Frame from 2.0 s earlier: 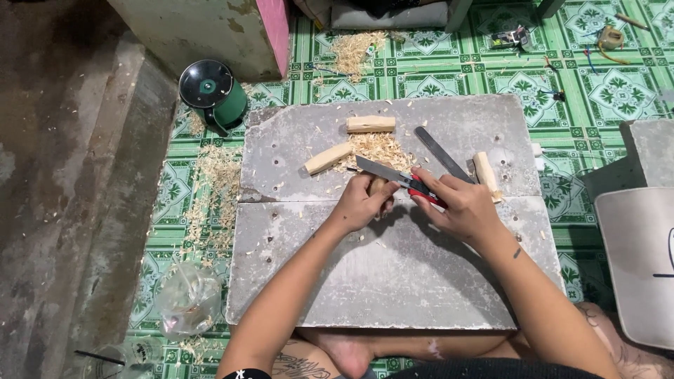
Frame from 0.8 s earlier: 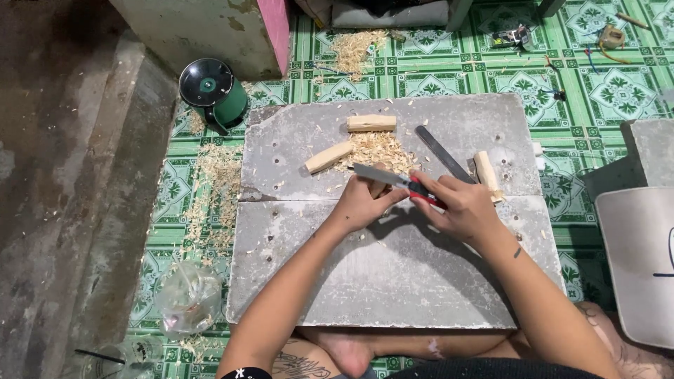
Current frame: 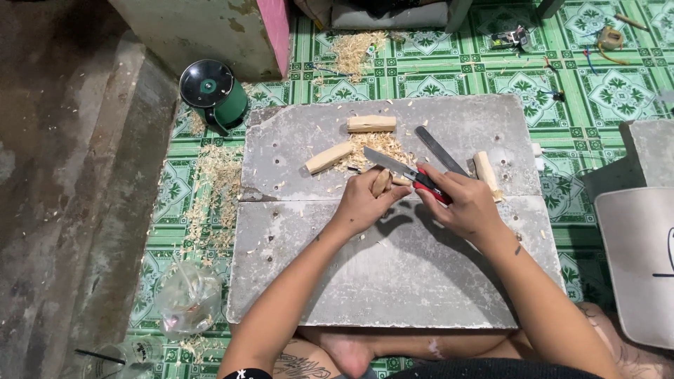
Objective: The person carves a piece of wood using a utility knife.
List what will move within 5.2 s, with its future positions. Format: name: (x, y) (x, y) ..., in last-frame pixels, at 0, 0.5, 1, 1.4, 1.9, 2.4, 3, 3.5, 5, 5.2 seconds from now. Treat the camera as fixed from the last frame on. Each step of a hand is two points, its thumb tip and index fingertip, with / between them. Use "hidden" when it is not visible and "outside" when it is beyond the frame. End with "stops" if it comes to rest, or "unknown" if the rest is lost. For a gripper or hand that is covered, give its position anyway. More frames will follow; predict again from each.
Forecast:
red and black utility knife: (405, 172) (399, 183) (400, 182) (399, 183) (403, 174) (399, 181) (402, 175) (401, 176) (399, 183) (402, 175)

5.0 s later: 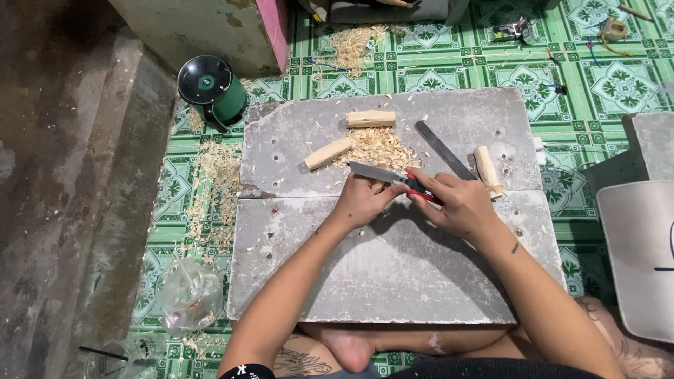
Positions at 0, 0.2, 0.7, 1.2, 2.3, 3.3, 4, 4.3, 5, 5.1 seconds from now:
left hand: (407, 188)/(376, 198) (402, 182)/(376, 197) (408, 189)/(381, 194) (408, 191)/(379, 197) (410, 191)/(373, 197) (410, 187)/(379, 197) (407, 188)/(381, 197) (405, 186)/(377, 200) (409, 190)/(391, 189) (409, 189)/(389, 189)

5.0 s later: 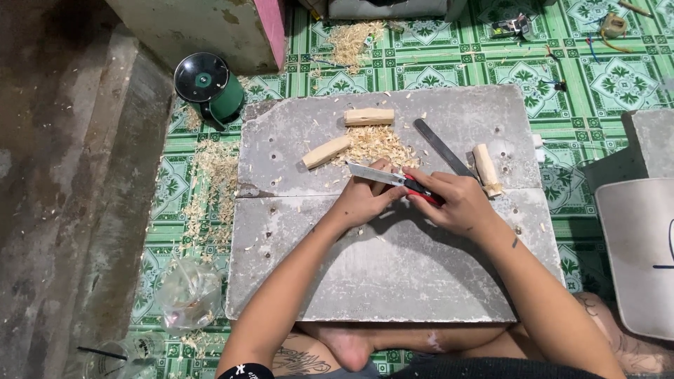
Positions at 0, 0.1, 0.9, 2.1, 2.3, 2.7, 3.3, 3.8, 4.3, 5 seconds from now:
left hand: (408, 188)/(390, 187) (408, 188)/(388, 187) (403, 183)/(370, 193) (404, 190)/(371, 198) (407, 193)/(379, 195) (407, 190)/(385, 193) (409, 184)/(385, 192) (406, 191)/(385, 191) (407, 189)/(386, 197) (412, 194)/(376, 192)

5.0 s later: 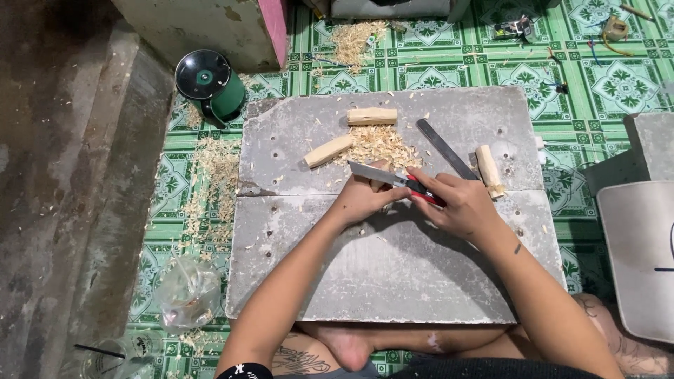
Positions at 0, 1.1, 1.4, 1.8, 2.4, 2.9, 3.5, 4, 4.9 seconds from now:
left hand: (415, 195)/(378, 192) (416, 188)/(387, 188) (411, 186)/(382, 192) (411, 190)/(381, 194) (401, 183)/(374, 195) (414, 191)/(389, 193) (413, 191)/(381, 192) (400, 181)/(379, 189) (406, 184)/(396, 178)

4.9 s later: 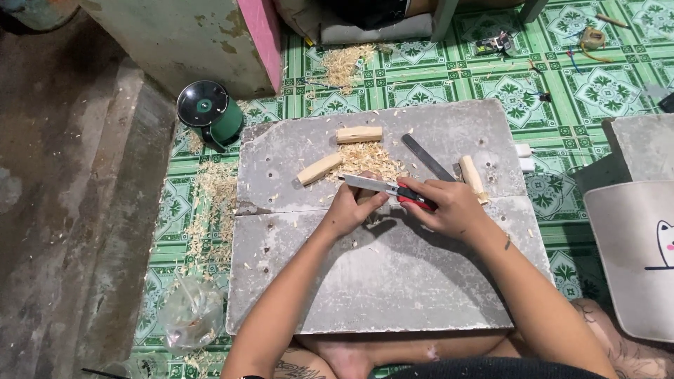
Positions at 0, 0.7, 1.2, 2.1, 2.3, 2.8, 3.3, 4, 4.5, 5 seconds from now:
left hand: (391, 196)/(383, 191) (381, 180)/(363, 199) (390, 200)/(384, 192) (392, 194)/(369, 200) (391, 186)/(368, 202) (389, 189)/(382, 201) (395, 200)/(381, 201) (394, 194)/(372, 203) (388, 184)/(370, 203) (391, 196)/(381, 202)

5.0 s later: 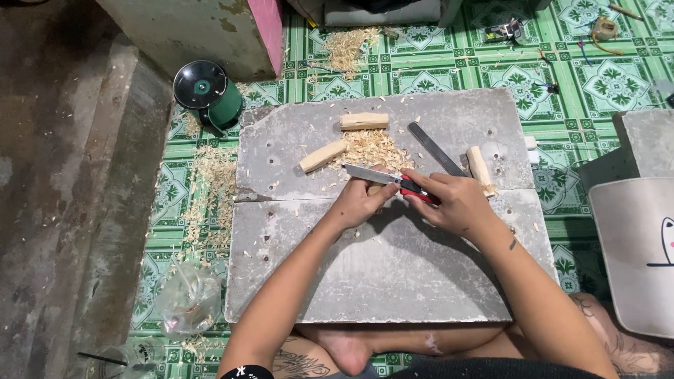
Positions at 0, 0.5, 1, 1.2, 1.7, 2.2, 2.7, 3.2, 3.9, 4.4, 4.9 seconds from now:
red and black utility knife: (393, 180) (393, 177) (398, 167) (393, 175) (393, 181) (391, 180) (392, 175) (394, 177) (392, 180) (392, 177) (391, 183)
left hand: (398, 186)/(386, 192) (401, 186)/(381, 194) (397, 176)/(372, 191) (392, 182)/(380, 197) (396, 194)/(390, 191) (399, 186)/(373, 194) (401, 183)/(372, 197) (398, 182)/(388, 184) (406, 188)/(382, 193) (403, 187)/(370, 198) (400, 189)/(374, 195)

